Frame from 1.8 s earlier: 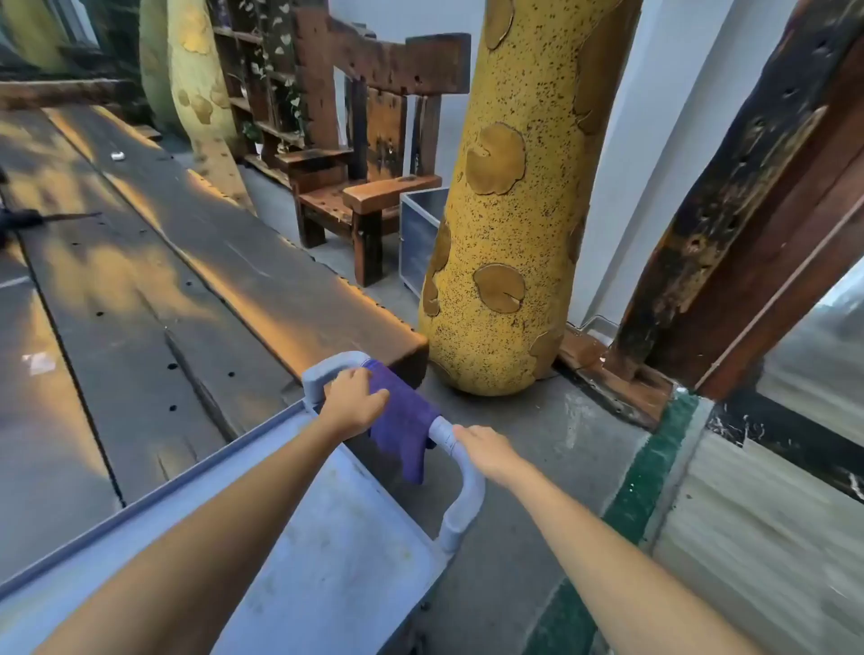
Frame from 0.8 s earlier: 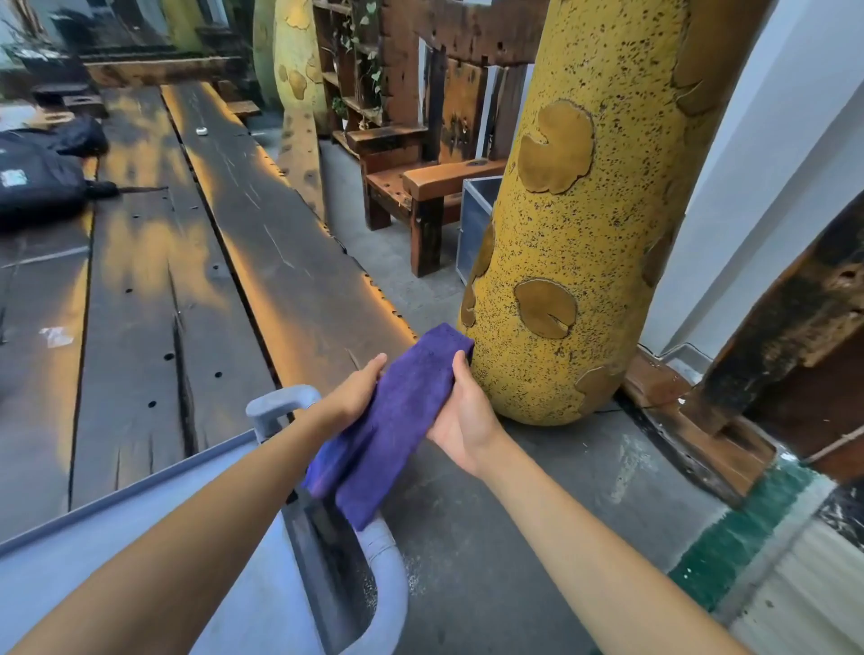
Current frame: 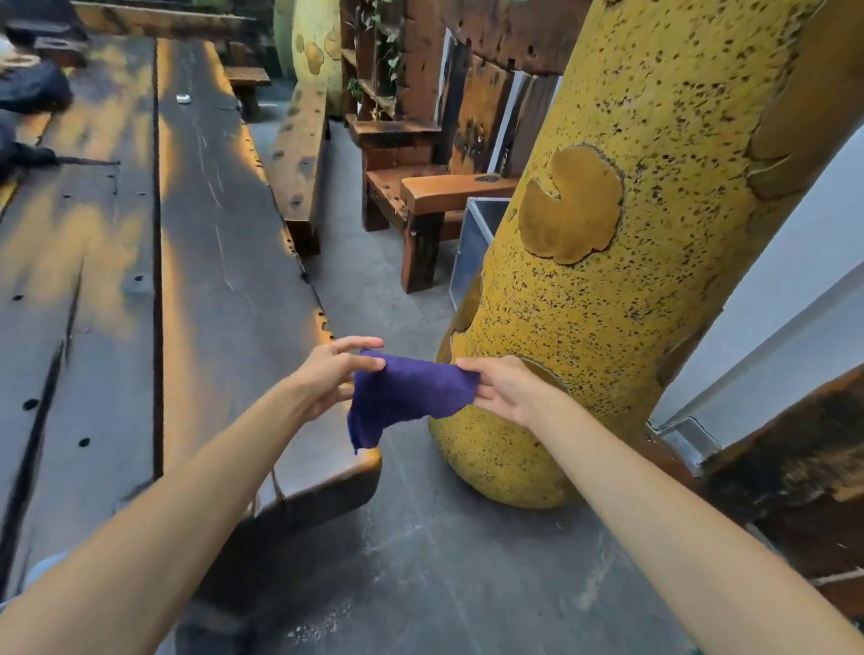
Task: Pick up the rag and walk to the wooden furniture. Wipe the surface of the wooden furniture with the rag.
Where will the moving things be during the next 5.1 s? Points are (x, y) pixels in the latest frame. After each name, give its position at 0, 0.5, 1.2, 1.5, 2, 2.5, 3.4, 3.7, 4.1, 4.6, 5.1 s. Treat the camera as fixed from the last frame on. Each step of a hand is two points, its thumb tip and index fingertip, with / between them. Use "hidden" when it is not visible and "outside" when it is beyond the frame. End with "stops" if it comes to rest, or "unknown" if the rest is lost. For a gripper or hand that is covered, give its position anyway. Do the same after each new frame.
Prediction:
purple rag: (408, 392) (432, 320) (414, 201) (403, 169) (397, 107) (407, 67) (410, 3) outside outside outside (443, 1)
left hand: (383, 372)/(387, 348) (398, 302)/(400, 295) (391, 190)/(389, 197) (381, 160)/(377, 163) (384, 110)/(387, 113) (397, 62)/(400, 67) (408, 1)/(409, 4) outside/(422, 1) outside outside outside
right hand: (455, 367)/(457, 369) (448, 309)/(457, 282) (430, 197)/(433, 201) (420, 161)/(429, 170) (423, 111)/(424, 117) (436, 70)/(432, 71) (437, 11)/(437, 10) (448, 1)/outside outside outside (438, 21)/(443, 16)

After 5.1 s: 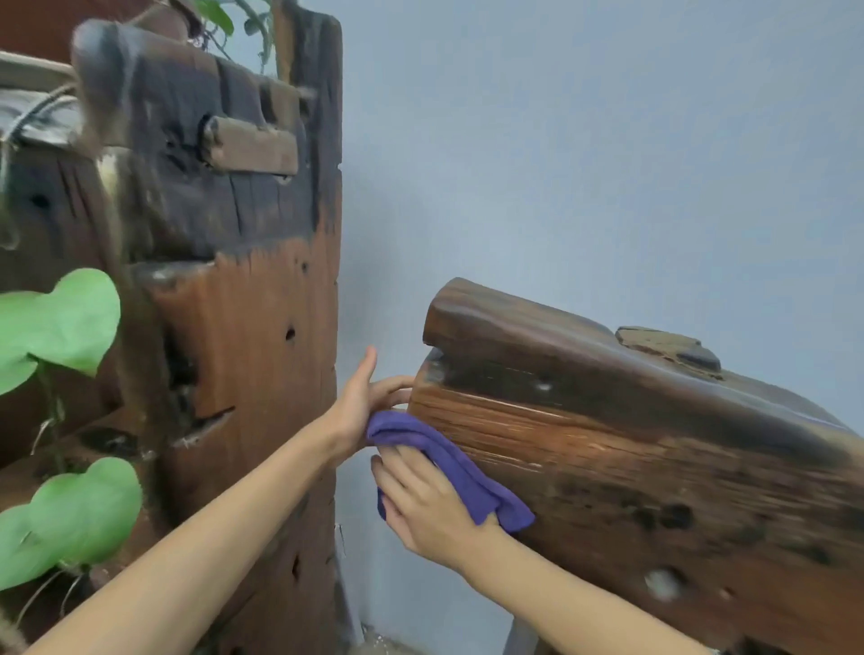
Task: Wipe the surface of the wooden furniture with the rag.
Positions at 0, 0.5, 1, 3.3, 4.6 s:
purple rag: (451, 466) (425, 418) (436, 485) (753, 412) (555, 345)
left hand: (373, 350)/(425, 391) (330, 341)/(398, 374) (378, 355)/(414, 382) (415, 337)/(433, 346) (422, 331)/(451, 346)
right hand: (399, 505)/(400, 467) (411, 368)/(427, 353) (412, 504)/(408, 469) (710, 337)/(699, 361) (538, 286)/(535, 311)

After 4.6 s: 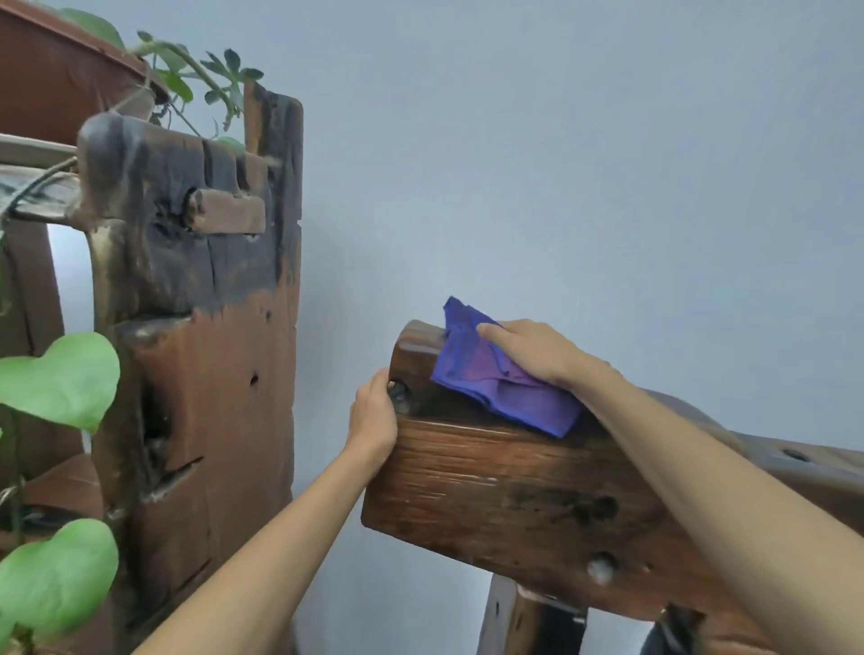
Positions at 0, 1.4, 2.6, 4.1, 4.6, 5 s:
purple rag: (499, 374) (653, 437) (732, 550) outside (756, 460) (856, 511)
left hand: (384, 369)/(410, 381) (614, 352)/(579, 373) (600, 344)/(574, 373) (696, 385)/(652, 398) (703, 362)/(668, 386) (734, 376)/(655, 404)
right hand: (482, 326)/(480, 346) (664, 406)/(646, 390) (696, 555)/(701, 508) outside (716, 417)/(711, 448) (860, 481)/(802, 448)

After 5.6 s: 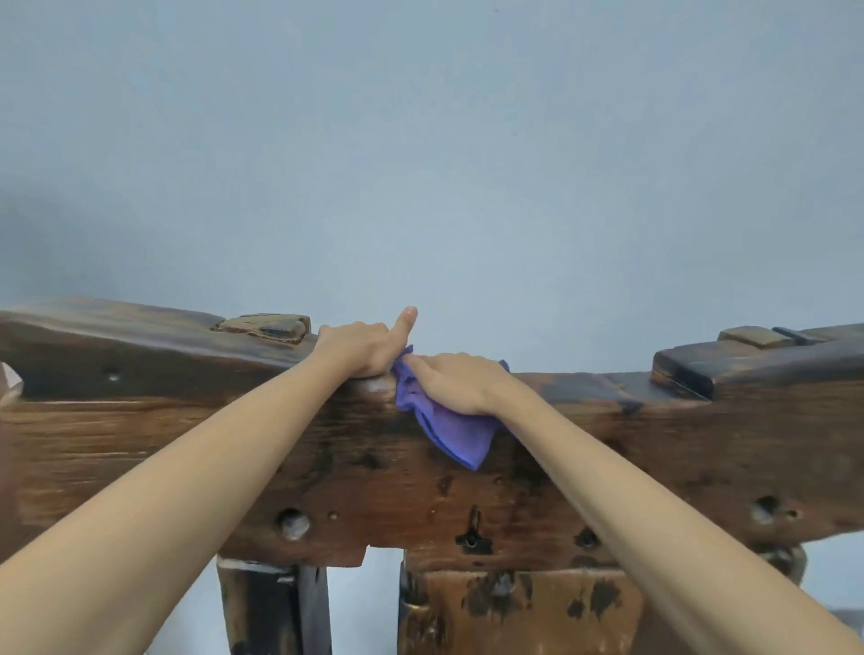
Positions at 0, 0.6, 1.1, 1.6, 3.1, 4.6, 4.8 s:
purple rag: (452, 412) (605, 410) (497, 386) (444, 415) (646, 488) (560, 496) (616, 502)
left hand: (413, 310)/(387, 351) (409, 339)/(379, 354) (396, 316)/(384, 339) (393, 317)/(381, 332) (400, 334)/(377, 356) (492, 375)/(469, 377) (567, 368)/(555, 365)
right hand: (408, 358)/(413, 382) (598, 369)/(627, 390) (475, 360)/(481, 385) (417, 400)/(416, 402) (618, 499)/(629, 465) (499, 480)/(501, 436) (561, 510)/(542, 475)

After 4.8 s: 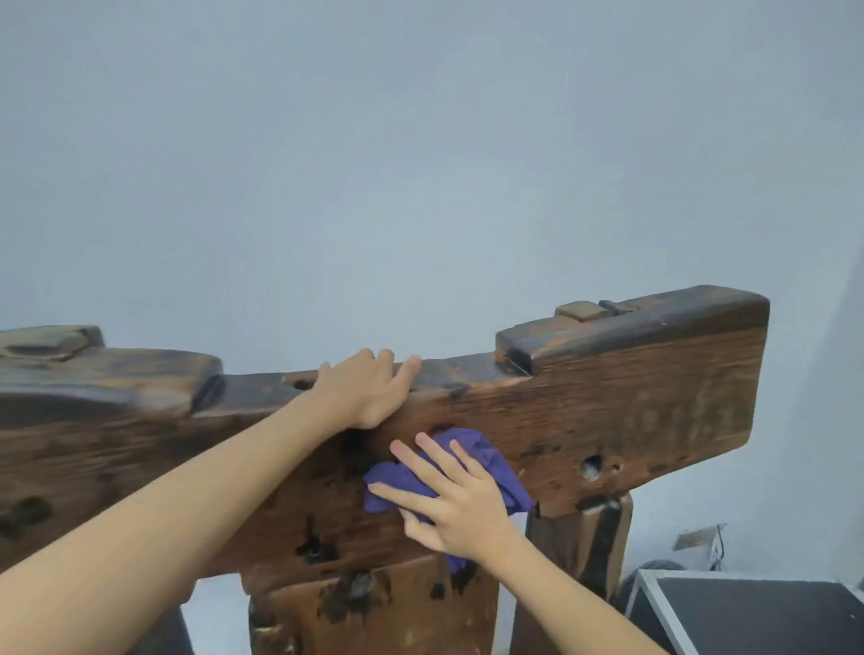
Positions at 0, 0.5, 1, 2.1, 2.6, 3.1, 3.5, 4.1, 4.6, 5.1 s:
purple rag: (452, 483) (661, 370) (730, 412) (546, 374) (720, 319) (662, 341) (703, 327) (743, 360) (736, 429) (657, 353)
left hand: (398, 357)/(396, 354) (538, 296)/(515, 331) (540, 286)/(536, 344) (476, 277)/(506, 325) (524, 315)/(519, 336) (520, 300)/(514, 339) (523, 313)/(508, 325) (525, 309)/(532, 336) (522, 304)/(514, 341) (525, 286)/(526, 338)
right hand: (404, 499)/(378, 469) (621, 361)/(620, 318) (754, 381)/(766, 365) (516, 322)/(497, 325) (689, 279)/(691, 295) (637, 291)/(625, 311) (689, 274)/(674, 291) (760, 314)/(722, 329) (736, 394)/(741, 387) (575, 359)/(561, 315)

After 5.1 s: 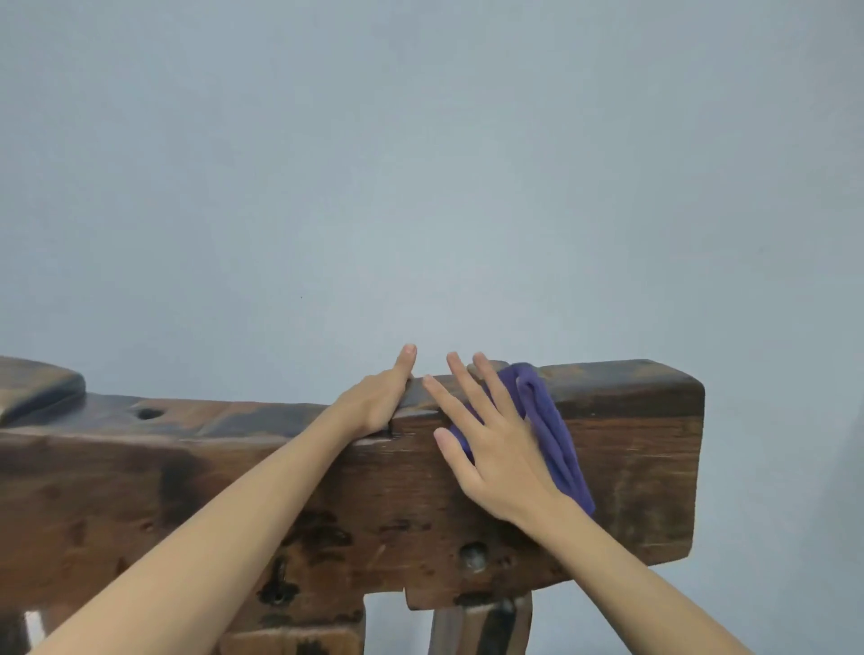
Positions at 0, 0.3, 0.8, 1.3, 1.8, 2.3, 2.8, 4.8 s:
purple rag: (532, 432) (495, 424) (484, 422) (471, 421) (443, 421) (444, 433) (418, 415) hidden
left hand: (408, 338)/(425, 394) (351, 318)/(390, 356) (375, 322)/(380, 340) (355, 320)/(348, 333) (301, 323)/(355, 348) (305, 325)/(361, 350) (293, 333)/(343, 351) (449, 412)/(447, 378)
right hand: (440, 426)/(432, 375) (390, 353)/(393, 364) (388, 383)/(405, 388) (368, 370)/(392, 392) (360, 358)/(372, 375) (373, 409)/(378, 386) (370, 401)/(376, 399) unknown

